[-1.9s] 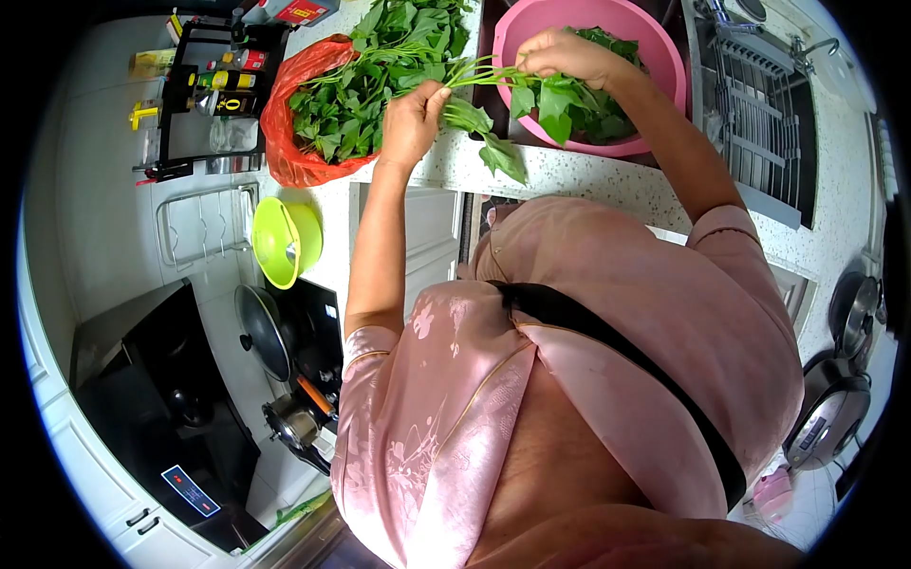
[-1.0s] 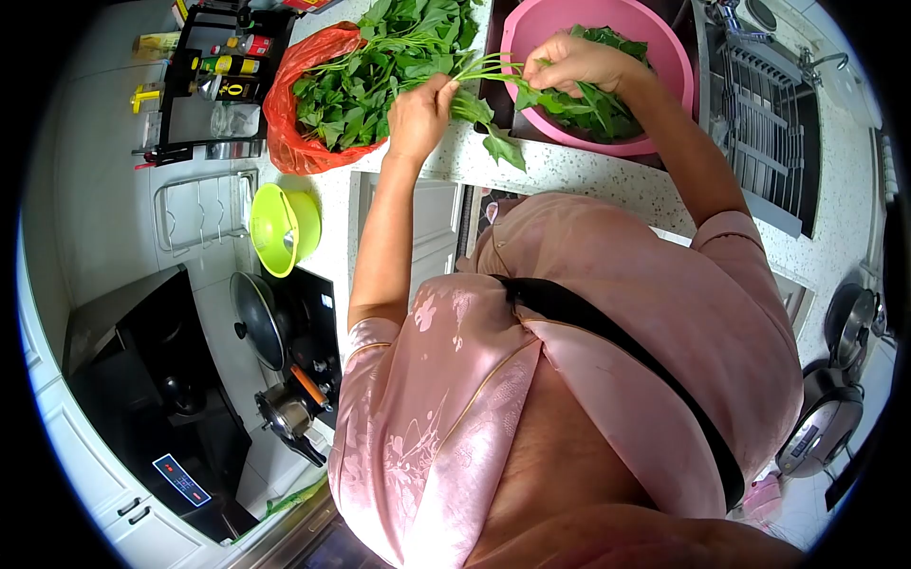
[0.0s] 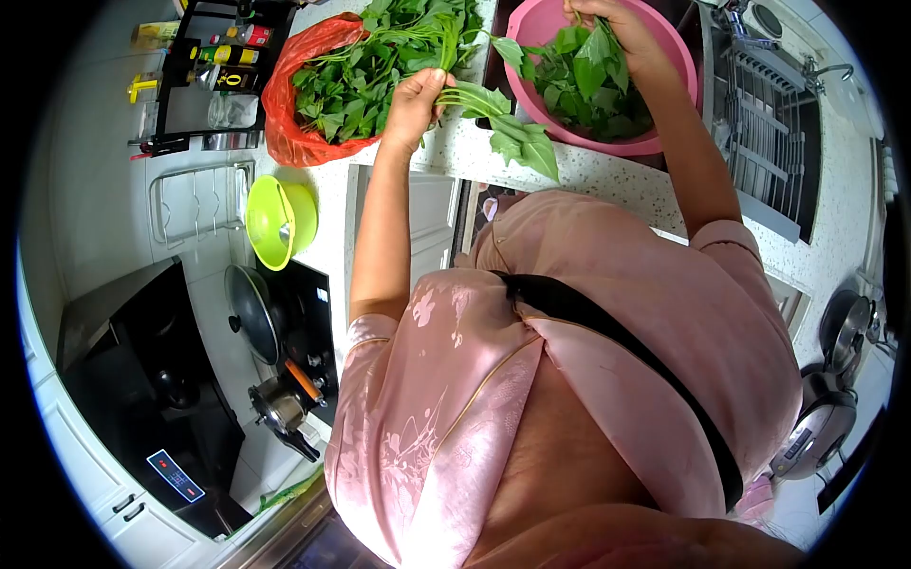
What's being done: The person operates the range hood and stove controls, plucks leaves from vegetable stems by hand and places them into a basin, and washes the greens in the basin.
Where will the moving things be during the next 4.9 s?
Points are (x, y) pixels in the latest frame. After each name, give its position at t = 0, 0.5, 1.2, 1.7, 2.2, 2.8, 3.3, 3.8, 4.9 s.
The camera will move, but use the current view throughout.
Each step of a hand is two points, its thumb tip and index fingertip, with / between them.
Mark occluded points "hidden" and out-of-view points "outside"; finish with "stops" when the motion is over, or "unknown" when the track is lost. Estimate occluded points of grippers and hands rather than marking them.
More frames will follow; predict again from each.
leafy green vegetable stem: (458, 83) (471, 76) (476, 81) (468, 84) (470, 77) (472, 73) (457, 40) (447, 52) (466, 60)
handful of green leaves: (595, 60) (565, 56) (567, 86) (555, 90) (570, 104) (576, 82) (549, 73) (552, 94) (573, 77)
left hand: (442, 71)/(452, 87) (453, 61)/(464, 77) (468, 71)/(479, 82) (455, 67)/(467, 85) (453, 58)/(466, 77) (454, 64)/(467, 68) (454, 61)/(467, 58) (443, 73)/(447, 81) (447, 74)/(454, 76)
right hand: outside/(569, 9) (531, 10)/(523, 19) (490, 37)/(498, 58) (512, 54)/(515, 62) (516, 83)/(519, 85) (528, 71)/(513, 78) (532, 32)/(522, 39) (515, 60)/(514, 56) (505, 88)/(509, 85)

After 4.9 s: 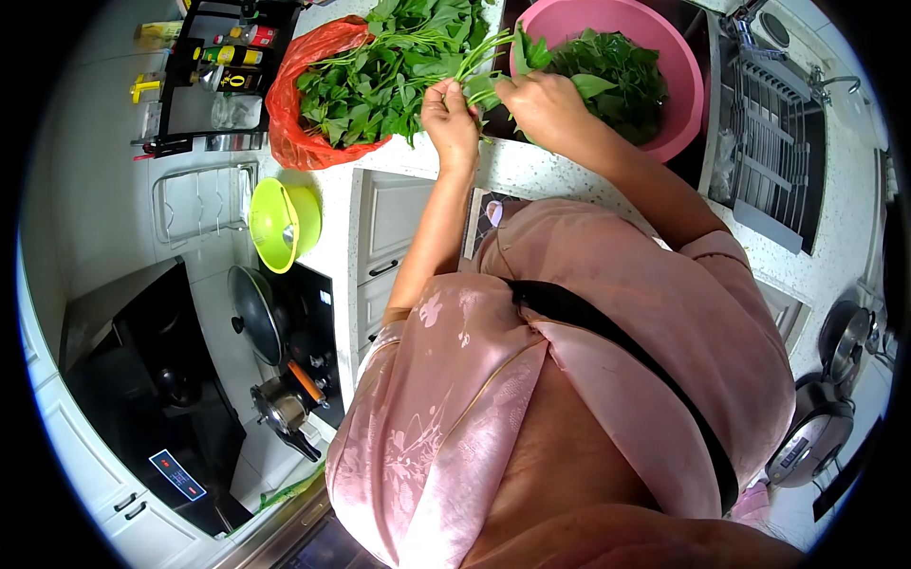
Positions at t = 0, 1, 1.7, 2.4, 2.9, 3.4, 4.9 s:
leafy green vegetable stem: (473, 68) (478, 49) outside hidden hidden hidden hidden
leafy green vegetable stem: hidden hidden hidden (395, 37) (365, 14) (470, 57) (483, 89)
left hand: (454, 83)/(460, 84) (468, 62)/(473, 75) outside (385, 48)/(377, 47) (312, 27)/(311, 31) (420, 79)/(423, 79) (442, 84)/(432, 91)
right hand: (512, 98)/(516, 95) (562, 34)/(555, 24) (601, 83)/(600, 78) (568, 82)/(566, 75) (568, 94)/(566, 89) (543, 48)/(532, 53) (541, 72)/(545, 69)

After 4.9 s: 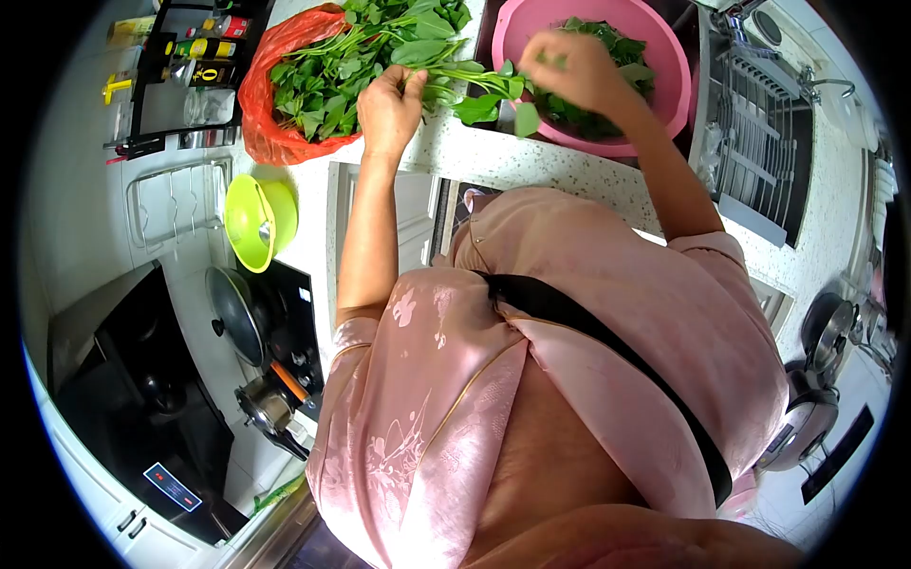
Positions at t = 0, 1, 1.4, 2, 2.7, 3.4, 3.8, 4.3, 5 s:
leafy green vegetable stem: (467, 80) (469, 77) (460, 84) (465, 87) (466, 81) (452, 108) (447, 146) (476, 101) outside
handful of green leaves: hidden hidden hidden (535, 112) (543, 97) (550, 99) (535, 106) (536, 109) (603, 71)
left hand: (424, 75)/(413, 82) (440, 74)/(429, 86) (415, 83)/(408, 89) (428, 80)/(420, 81) (414, 82)/(421, 91) (405, 98)/(418, 101) (422, 109)/(436, 112) (444, 87)/(448, 101) outside/(419, 2)
right hand: (531, 64)/(534, 61) (500, 84)/(508, 77) (568, 41)/(557, 40) (507, 99)/(503, 97) (510, 74)/(505, 101) (541, 62)/(534, 66) (483, 62)/(481, 86) (500, 80)/(493, 89) (598, 72)/(618, 56)

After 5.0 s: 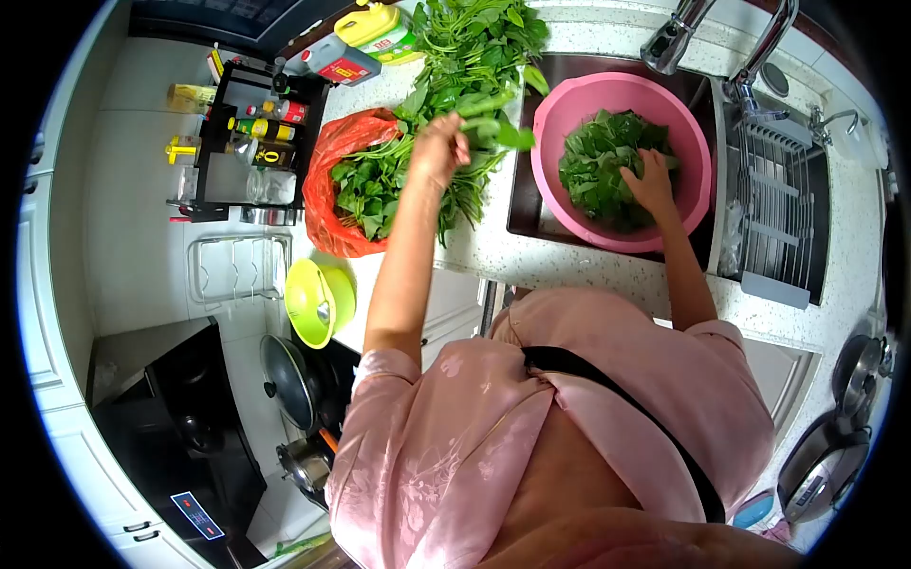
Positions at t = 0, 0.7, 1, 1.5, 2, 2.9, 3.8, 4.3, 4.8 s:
leafy green vegetable stem: hidden hidden hidden (381, 168) (389, 154) (493, 187) (505, 235) (514, 252) (527, 249)
left hand: (452, 113)/(461, 123) (371, 105)/(372, 111) (368, 158)/(368, 148) (356, 149)/(353, 145) (348, 156)/(346, 154) (424, 206)/(441, 207) (442, 230)/(450, 231) (466, 225)/(468, 229) (477, 213)/(476, 229)
right hand: (625, 170)/(642, 150) (632, 176)/(636, 170) (601, 172)/(604, 165) (595, 187)/(598, 181) (597, 198)/(598, 194) (501, 213)/(493, 207) (583, 175)/(572, 170) (503, 231)/(506, 229) (511, 210)/(516, 217)

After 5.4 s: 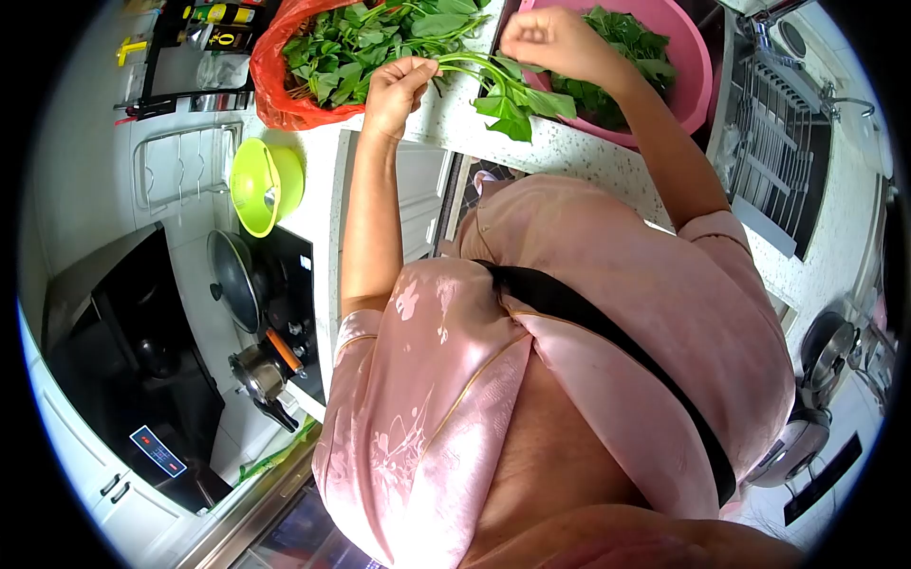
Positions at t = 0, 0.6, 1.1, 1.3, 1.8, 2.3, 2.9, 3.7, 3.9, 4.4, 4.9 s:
leafy green vegetable stem: (495, 83) (492, 78) (496, 72) (491, 64) (482, 57) (472, 53) (453, 37) (488, 20) (500, 39) (527, 20) outside
handful of green leaves: (558, 74) (577, 72) (578, 80) (592, 81) (577, 72) (608, 74) (584, 57) (562, 51) (566, 81) (581, 56) (626, 68)
left hand: (434, 61)/(438, 74) (453, 68)/(451, 61) (461, 67)/(452, 67) (453, 63)/(444, 63) (438, 53)/(432, 53) (430, 41)/(441, 45) (428, 44)/(434, 57) (471, 30)/(464, 52) (484, 39)/(486, 52) (517, 11)/(512, 27) outside
right hand: (507, 52)/(504, 51) (530, 48)/(528, 60) (535, 32)/(531, 43) (541, 36)/(535, 48) (548, 26)/(540, 38) (556, 18)/(547, 28) (560, 2)/(549, 14) (503, 36)/(513, 54) (520, 56)/(521, 67) (547, 30)/(545, 38) (627, 33)/(624, 42)

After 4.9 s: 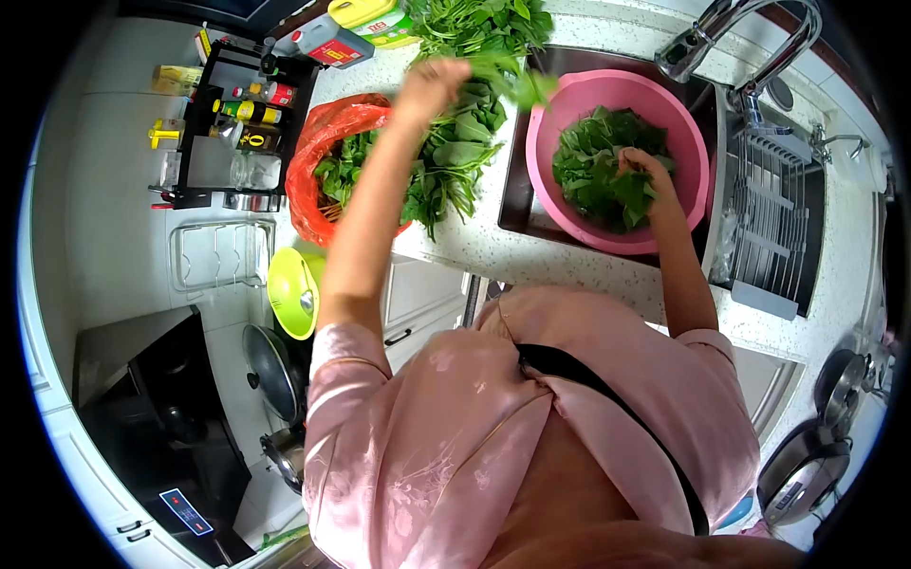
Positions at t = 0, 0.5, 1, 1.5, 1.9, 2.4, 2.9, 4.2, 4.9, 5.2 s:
leafy green vegetable stem: hidden hidden hidden hidden hidden hidden (409, 142) (461, 166) (495, 173) (494, 179)
handful of green leaves: (626, 188) (599, 148) (558, 204) (584, 198) (581, 137) (449, 6) hidden hidden hidden hidden
left hand: (469, 65)/(468, 73) (504, 111)/(503, 112) (534, 188)/(537, 187) (489, 153)/(494, 144) (428, 54)/(434, 48) (409, 20)/(408, 17) (393, 134)/(391, 129) (451, 189)/(456, 183) (477, 191)/(488, 189) (468, 181)/(477, 181)
right hand: (626, 152)/(624, 161) (597, 107)/(586, 115) (543, 158)/(538, 163) (571, 158)/(562, 160) (579, 95)/(575, 93) outside (534, 72)/(531, 61) (537, 180)/(529, 178) stops

